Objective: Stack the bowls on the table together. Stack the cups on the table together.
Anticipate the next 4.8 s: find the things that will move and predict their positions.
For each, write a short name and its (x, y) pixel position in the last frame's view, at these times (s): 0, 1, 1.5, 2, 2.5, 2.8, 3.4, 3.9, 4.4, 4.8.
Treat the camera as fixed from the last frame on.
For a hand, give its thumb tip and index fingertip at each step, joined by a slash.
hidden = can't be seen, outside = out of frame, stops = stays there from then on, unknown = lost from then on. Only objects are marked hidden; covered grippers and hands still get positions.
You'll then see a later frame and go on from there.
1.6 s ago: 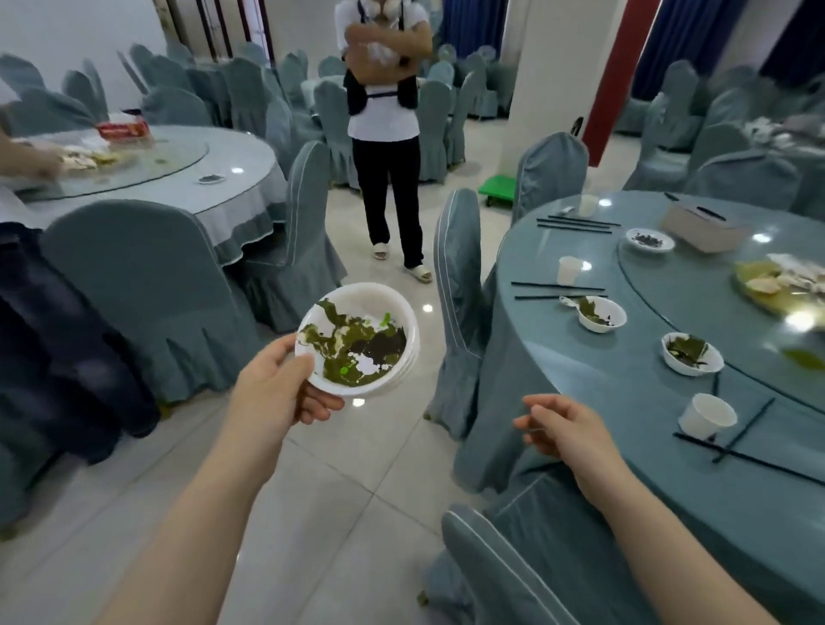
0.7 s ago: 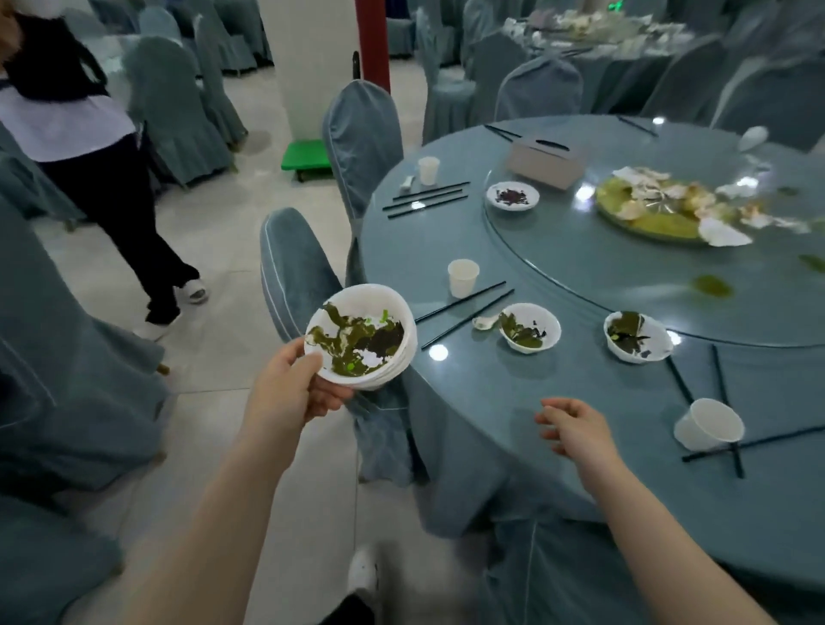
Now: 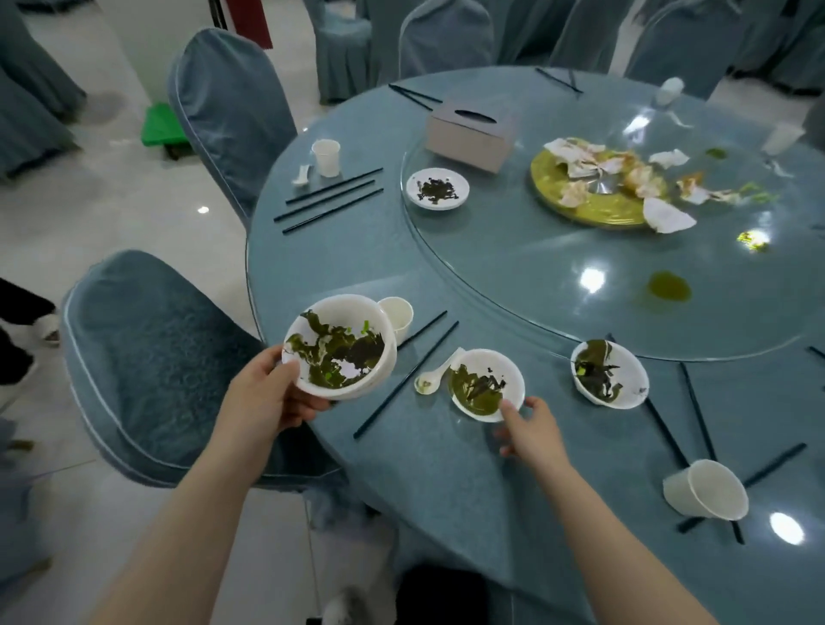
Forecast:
stack of white bowls with leafy scraps: (339, 345) (444, 301) (484, 284) (487, 276) (482, 266) (478, 257) hidden hidden hidden hidden
white bowl with green sauce: (486, 384) (599, 372) (593, 299) (558, 260) (522, 261) (515, 248) (489, 221) (478, 225) stops
left hand: (292, 361)/(312, 349) (414, 311)/(431, 302) (448, 281)/(462, 266) (470, 266)/(478, 253) (483, 251)/(495, 238) (468, 225)/(493, 233) (457, 210)/(470, 217) (417, 233)/(425, 234) (333, 277)/(340, 264) (326, 299)/(330, 266)
right hand: (502, 399)/(515, 399) (624, 397)/(635, 379) (624, 331)/(615, 301) (595, 281)/(584, 255) (542, 268)/(530, 274) (533, 267)/(522, 270) (507, 230)/(506, 231) (527, 266)/(523, 261) (415, 312)/(427, 290) (373, 325)/(394, 294)

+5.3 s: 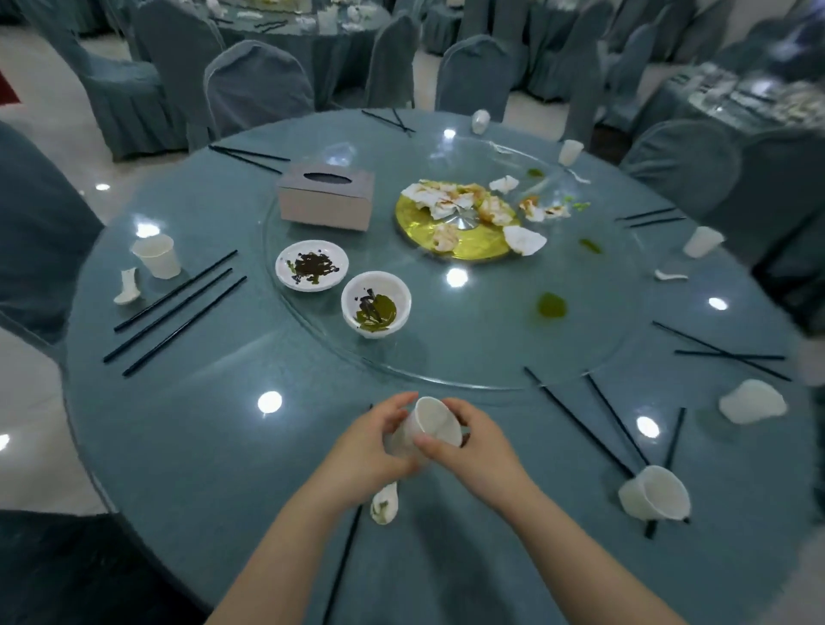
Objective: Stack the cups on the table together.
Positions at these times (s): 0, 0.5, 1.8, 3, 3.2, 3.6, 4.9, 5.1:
small white cup: (431, 427) (581, 445) (718, 596) hidden hidden hidden outside outside
small white cup: (654, 494) (654, 494) (738, 594) outside outside outside outside outside
left hand: (422, 464)/(426, 397) (593, 478)/(577, 423) outside/(762, 597) unknown
right hand: (412, 439)/(426, 414) (614, 465)/(620, 447) outside/(801, 589) unknown

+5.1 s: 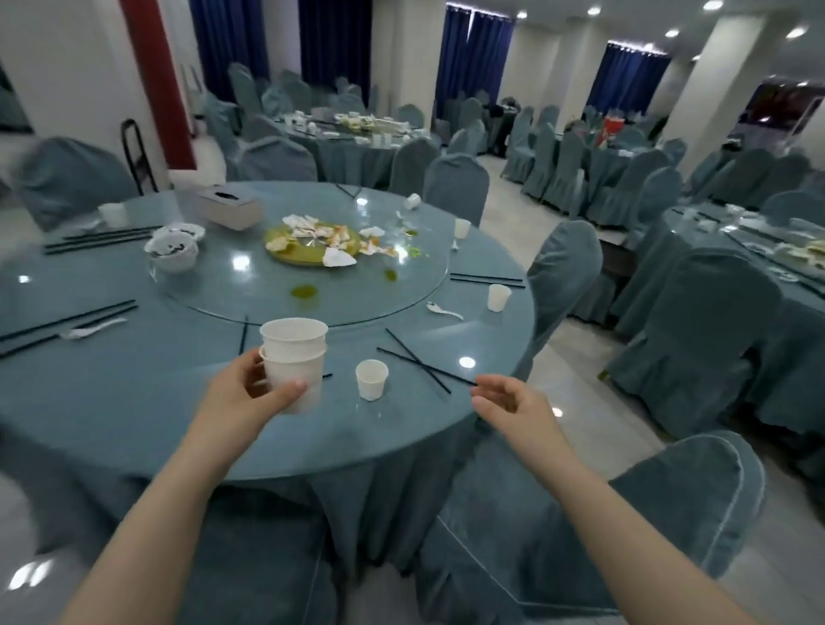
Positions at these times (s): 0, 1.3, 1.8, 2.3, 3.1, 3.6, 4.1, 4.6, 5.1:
small white cup: (294, 376) (236, 372) (226, 387) (311, 349) (683, 391) outside outside outside (720, 273)
small white cup: (294, 340) (228, 341) (222, 353) (320, 316) (700, 372) outside outside outside (716, 259)
small white cup: (371, 379) (366, 385) (357, 378) (382, 294) (745, 350) outside outside outside (706, 252)
left hand: (302, 383)/(289, 350) (245, 375)/(223, 351) (237, 390)/(211, 363) (322, 355)/(307, 319) (696, 411)/(686, 362) outside outside outside (726, 273)/(711, 259)
right hand: (473, 401)/(473, 382) (371, 394)/(366, 371) (363, 386)/(365, 385) (395, 303)/(399, 313) (773, 361)/(781, 377) outside outside outside (749, 272)/(741, 267)

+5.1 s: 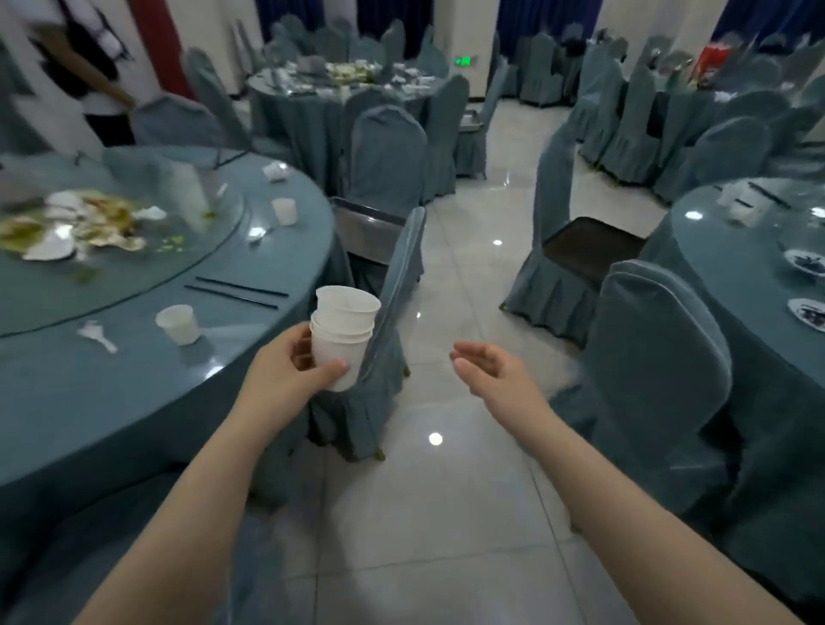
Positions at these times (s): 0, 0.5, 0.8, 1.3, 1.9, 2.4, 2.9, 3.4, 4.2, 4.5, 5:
small white cup: (338, 362) (186, 294) (129, 291) (70, 315) (68, 339) (152, 306) (296, 248) (381, 209) (361, 161) (361, 160) (347, 167)
small white cup: (342, 330) (180, 270) (120, 273) (60, 304) (62, 326) (156, 293) (300, 237) (379, 193) (355, 150) (354, 150) (338, 160)
small white cup: (347, 308) (177, 251) (113, 256) (50, 289) (55, 310) (159, 278) (303, 226) (378, 185) (352, 143) (351, 144) (333, 155)
small white cup: (179, 323) (179, 323) (179, 323) (180, 322) (165, 305) (188, 249) (311, 219) (370, 181) (341, 141) (336, 143) (314, 160)
left hand: (347, 364)/(335, 327) (195, 296)/(173, 268) (140, 296)/(114, 272) (90, 317)/(45, 307) (89, 339)/(37, 326) (176, 317)/(141, 286) (307, 262)/(292, 227) (389, 209)/(368, 193) (364, 161)/(352, 153) (366, 157)/(348, 155) (349, 168)/(338, 160)
right hand: (453, 360)/(454, 345) (292, 280)/(293, 273) (238, 278)/(237, 270) (185, 315)/(176, 308) (168, 303)/(176, 303) (198, 247)/(206, 248) (333, 226)/(323, 205) (450, 179)/(444, 164) (429, 129)/(425, 121) (418, 119)/(416, 111) (366, 131)/(360, 125)

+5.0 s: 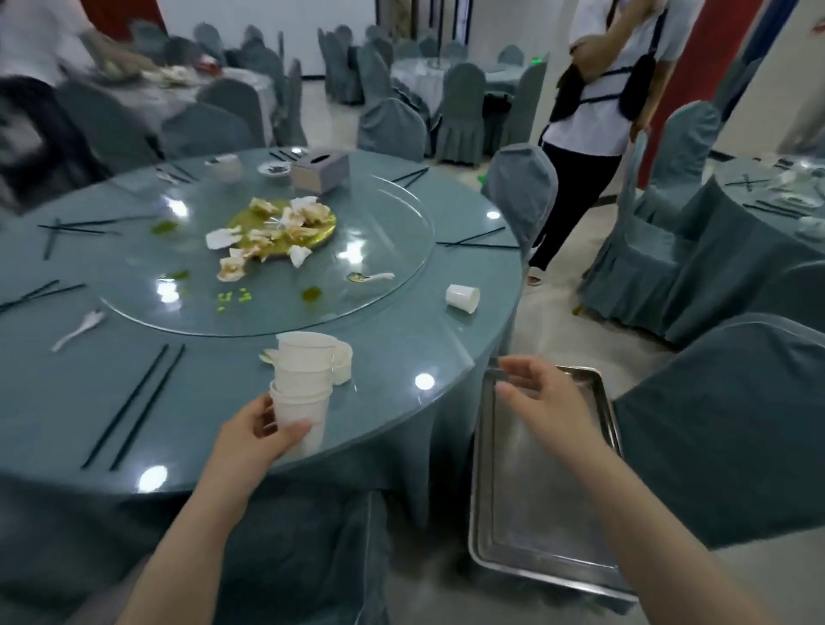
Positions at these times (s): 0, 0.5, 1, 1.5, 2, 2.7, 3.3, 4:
small white cup: (300, 419) (243, 394) (245, 389) (314, 353) (351, 330) (338, 347) (327, 359) (286, 382)
small white cup: (302, 393) (241, 372) (239, 371) (309, 338) (348, 316) (334, 334) (323, 346) (284, 369)
small white cup: (303, 376) (240, 358) (237, 358) (307, 327) (347, 306) (333, 325) (320, 336) (284, 357)
small white cup: (305, 350) (241, 335) (232, 337) (303, 309) (346, 291) (331, 309) (317, 319) (280, 339)
small white cup: (340, 362) (340, 362) (337, 359) (427, 311) (494, 303) (471, 297) (430, 291) (366, 303)
small white cup: (463, 298) (463, 298) (463, 298) (463, 298) (463, 298) (449, 290) (415, 303) (357, 320)
left hand: (307, 423)/(298, 394) (251, 399)/(234, 373) (258, 392)/(223, 377) (323, 356)/(302, 339) (361, 334)/(343, 319) (345, 350)/(327, 333) (335, 360)/(312, 346) (299, 390)/(268, 368)
right hand: (493, 384)/(495, 360) (374, 369)/(372, 350) (342, 384)/(337, 363) (424, 319)/(425, 323) (487, 307)/(488, 311) (451, 305)/(465, 309) (423, 310)/(425, 304) (364, 321)/(365, 311)

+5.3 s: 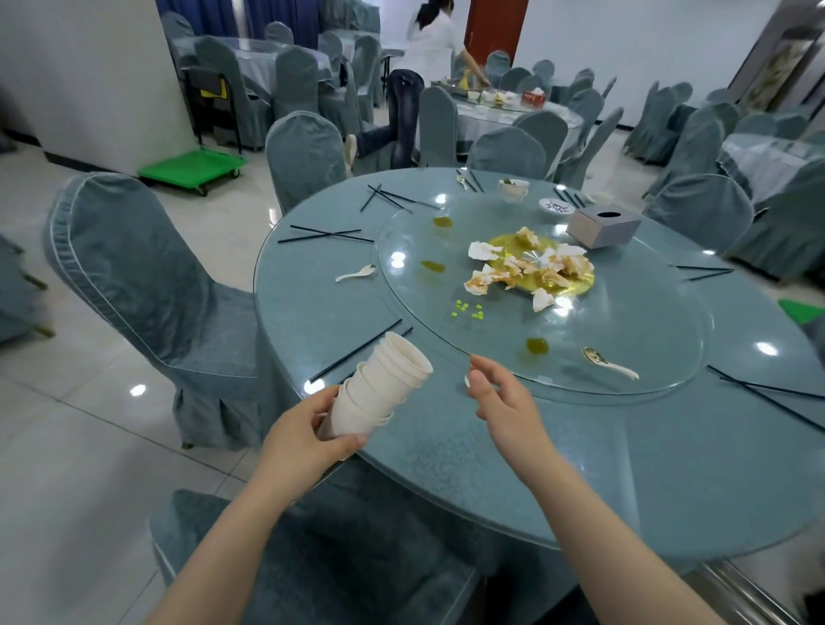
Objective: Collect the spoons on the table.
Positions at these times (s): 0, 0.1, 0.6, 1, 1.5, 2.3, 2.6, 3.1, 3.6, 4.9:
small white cup: (352, 416) (354, 414) (383, 387) (428, 359) (503, 345) (484, 348) (439, 358) (179, 503) outside (50, 188)
small white cup: (363, 401) (364, 398) (388, 374) (432, 349) (507, 336) (487, 338) (441, 346) (181, 475) outside (53, 173)
small white cup: (375, 388) (374, 383) (394, 362) (436, 339) (510, 327) (491, 329) (445, 334) (186, 450) outside (56, 161)
small white cup: (388, 374) (384, 368) (401, 348) (441, 327) (516, 317) (496, 318) (450, 319) (192, 418) outside (59, 145)
small white cup: (405, 357) (396, 349) (411, 331) (448, 312) (523, 304) (502, 303) (457, 301) (200, 378) outside (63, 123)
small white cup: (397, 365) (390, 357) (410, 336) (452, 315) (528, 305) (508, 305) (462, 306) (189, 404) outside (50, 129)
white ceramic spoon: (468, 381) (468, 381) (484, 394) (477, 392) (587, 360) (589, 363) (550, 365) (390, 413) (112, 428) (267, 267)
white ceramic spoon with food residue: (607, 362) (607, 362) (607, 362) (607, 362) (607, 362) (597, 361) (558, 363) (390, 427) (61, 460) (243, 258)
left hand: (364, 442)/(354, 388) (361, 437)/(348, 385) (392, 402)/(372, 363) (436, 374)/(419, 342) (505, 358)/(500, 328) (492, 361)/(477, 330) (444, 372)/(430, 337) (192, 525)/(160, 466) outside (54, 189)/(46, 166)
right hand: (469, 372)/(468, 357) (473, 382)/(467, 371) (488, 409)/(494, 396) (498, 398)/(493, 398) (609, 367)/(607, 362) (608, 378)/(604, 375) (569, 385)/(561, 375) (394, 442)/(385, 429) (74, 470)/(48, 475) (244, 263)/(245, 265)

